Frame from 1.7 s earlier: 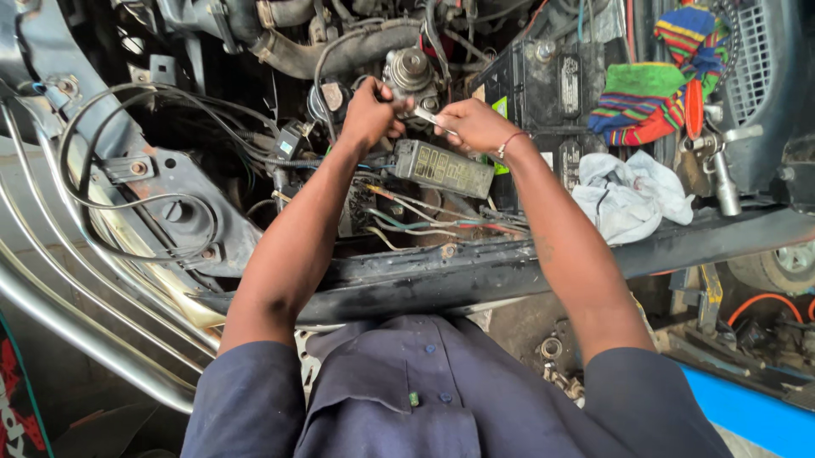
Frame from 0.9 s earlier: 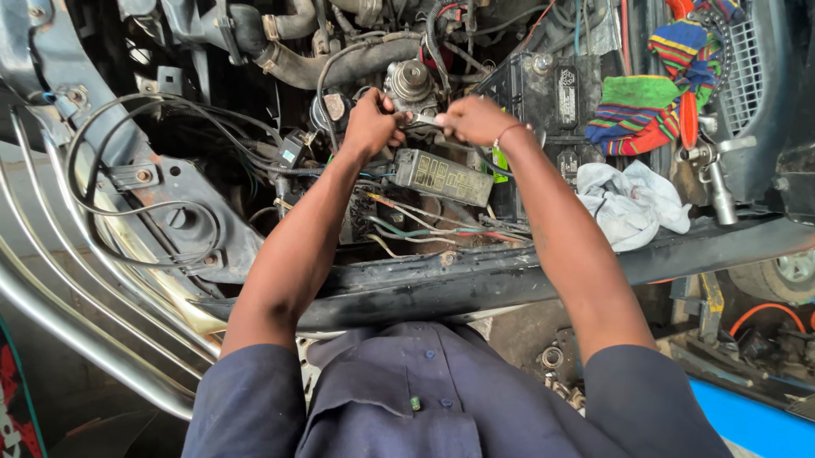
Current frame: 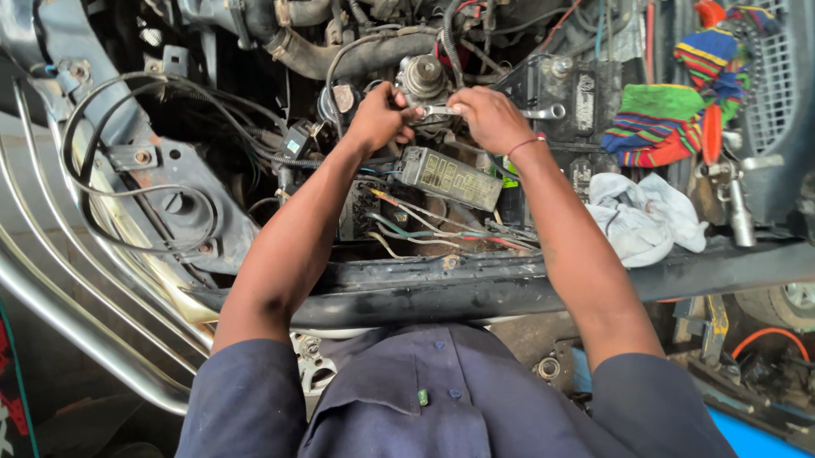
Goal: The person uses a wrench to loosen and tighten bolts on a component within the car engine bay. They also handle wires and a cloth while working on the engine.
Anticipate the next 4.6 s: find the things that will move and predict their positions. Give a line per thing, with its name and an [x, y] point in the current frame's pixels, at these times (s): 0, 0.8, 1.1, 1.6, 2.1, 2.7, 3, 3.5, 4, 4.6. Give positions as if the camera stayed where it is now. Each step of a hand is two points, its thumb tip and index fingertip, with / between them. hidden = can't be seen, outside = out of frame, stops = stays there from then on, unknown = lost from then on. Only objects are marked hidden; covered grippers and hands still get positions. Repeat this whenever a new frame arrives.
silver offset ring wrench: [485, 112] [480, 97] [461, 163] [484, 113] [468, 157] [475, 135] [468, 126] [553, 82] [498, 110] [485, 122]
left hand: [421, 107]/[401, 104] [419, 111]/[396, 106] [418, 105]/[395, 104] [418, 114]/[397, 106] [419, 101]/[404, 106] [417, 128]/[430, 121] [419, 125]/[423, 112] [422, 123]/[418, 113] [414, 124]/[426, 112] [420, 118]/[412, 124]
right hand: [456, 106]/[452, 101] [452, 104]/[454, 106] [444, 136]/[446, 152] [449, 108]/[460, 111] [450, 133]/[446, 146] [460, 113]/[456, 128] [455, 100]/[449, 114] [565, 61]/[547, 71] [491, 94]/[485, 109] [450, 122]/[452, 127]

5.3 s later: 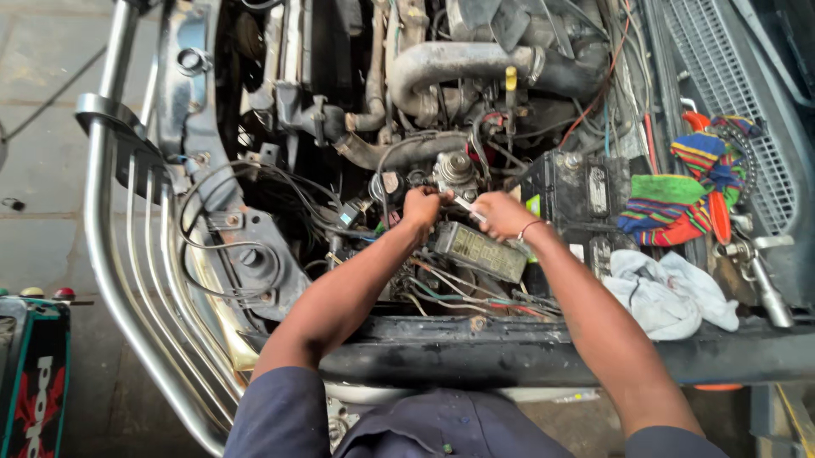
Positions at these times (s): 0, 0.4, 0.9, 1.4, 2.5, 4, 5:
silver offset ring wrench: [486, 218] [512, 192] [507, 213] [491, 225] [513, 193] [513, 220] [514, 211]
right hand: [473, 205]/[475, 214] [482, 192]/[489, 195] [481, 201]/[487, 214] [479, 208]/[481, 222] [485, 192]/[493, 197] [491, 207]/[500, 223] [484, 207]/[507, 218]

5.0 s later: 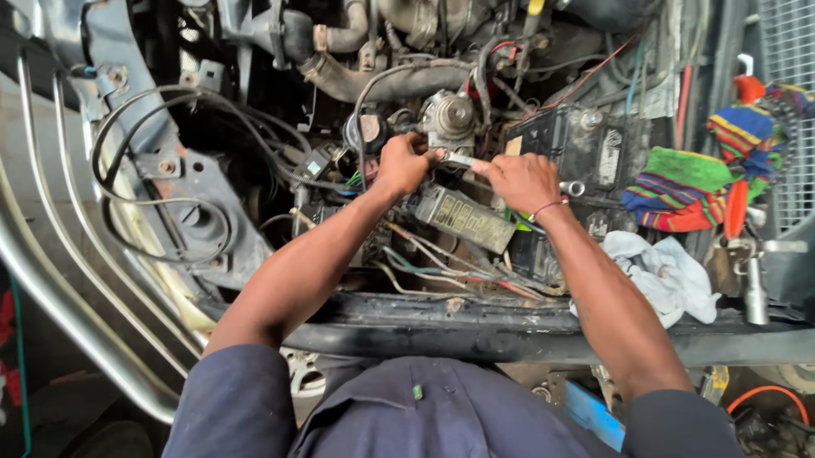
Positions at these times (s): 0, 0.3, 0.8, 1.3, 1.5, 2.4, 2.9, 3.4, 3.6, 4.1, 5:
silver offset ring wrench: [507, 172] [501, 176] [521, 162] [532, 152] [535, 147] [530, 163] [535, 148] [540, 157] [525, 179] [541, 157] [520, 183]
left hand: [438, 154]/[427, 142] [437, 154]/[424, 142] [447, 156]/[451, 132] [449, 162]/[470, 148] [445, 165]/[470, 150] [446, 165]/[470, 152] [449, 164]/[470, 151] [452, 162]/[467, 151] [454, 167]/[475, 152] [454, 166]/[471, 156] [454, 164]/[476, 149]
right hand: [473, 165]/[497, 178] [475, 168]/[494, 181] [494, 154]/[515, 172] [503, 143]/[515, 150] [505, 143]/[505, 142] [495, 148]/[493, 153] [493, 142]/[505, 152] [484, 145]/[493, 155] [489, 152]/[496, 172] [486, 148]/[498, 162] [477, 149]/[490, 167]

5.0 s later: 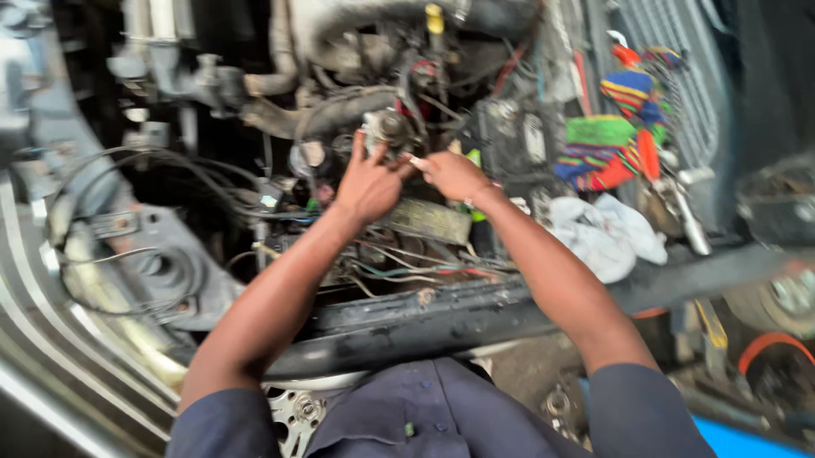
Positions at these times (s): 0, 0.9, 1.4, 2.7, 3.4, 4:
silver offset ring wrench: [461, 183] [476, 158] [472, 182] [471, 149] [470, 180] [466, 147]
left hand: [395, 178]/[412, 160] [397, 177]/[409, 166] [400, 181]/[410, 169] [396, 182]/[403, 172] [394, 181]/[405, 172] [398, 191]/[403, 179]
right hand: [414, 160]/[432, 174] [417, 152]/[441, 171] [419, 157]/[436, 172] [418, 154]/[439, 165] [428, 163]/[445, 180] [420, 161]/[447, 168]

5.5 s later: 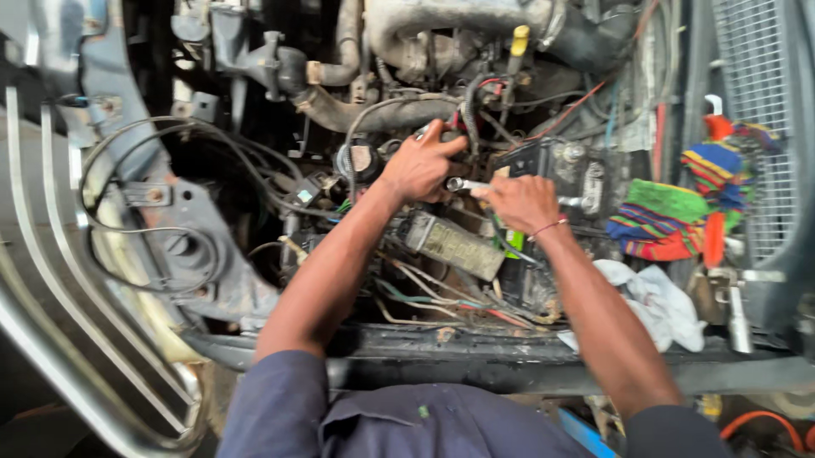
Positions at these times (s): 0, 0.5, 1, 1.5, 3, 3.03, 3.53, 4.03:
silver offset ring wrench: [520, 195] [542, 177] [765, 217] [744, 220] [735, 217] [734, 216] [729, 213] [730, 208]
left hand: [445, 198]/[468, 175] [466, 166]/[471, 132] [495, 148]/[489, 136] [481, 159]/[480, 150] [479, 128]/[484, 124] [476, 127]/[481, 124] [478, 141]/[486, 135] [480, 155]/[482, 146]
right hand: [478, 193]/[501, 199] [506, 175]/[519, 177] [746, 217]/[750, 196] [733, 228]/[745, 206] [716, 225]/[733, 211] [716, 225]/[732, 211] [711, 220]/[727, 206] [689, 226]/[700, 215]

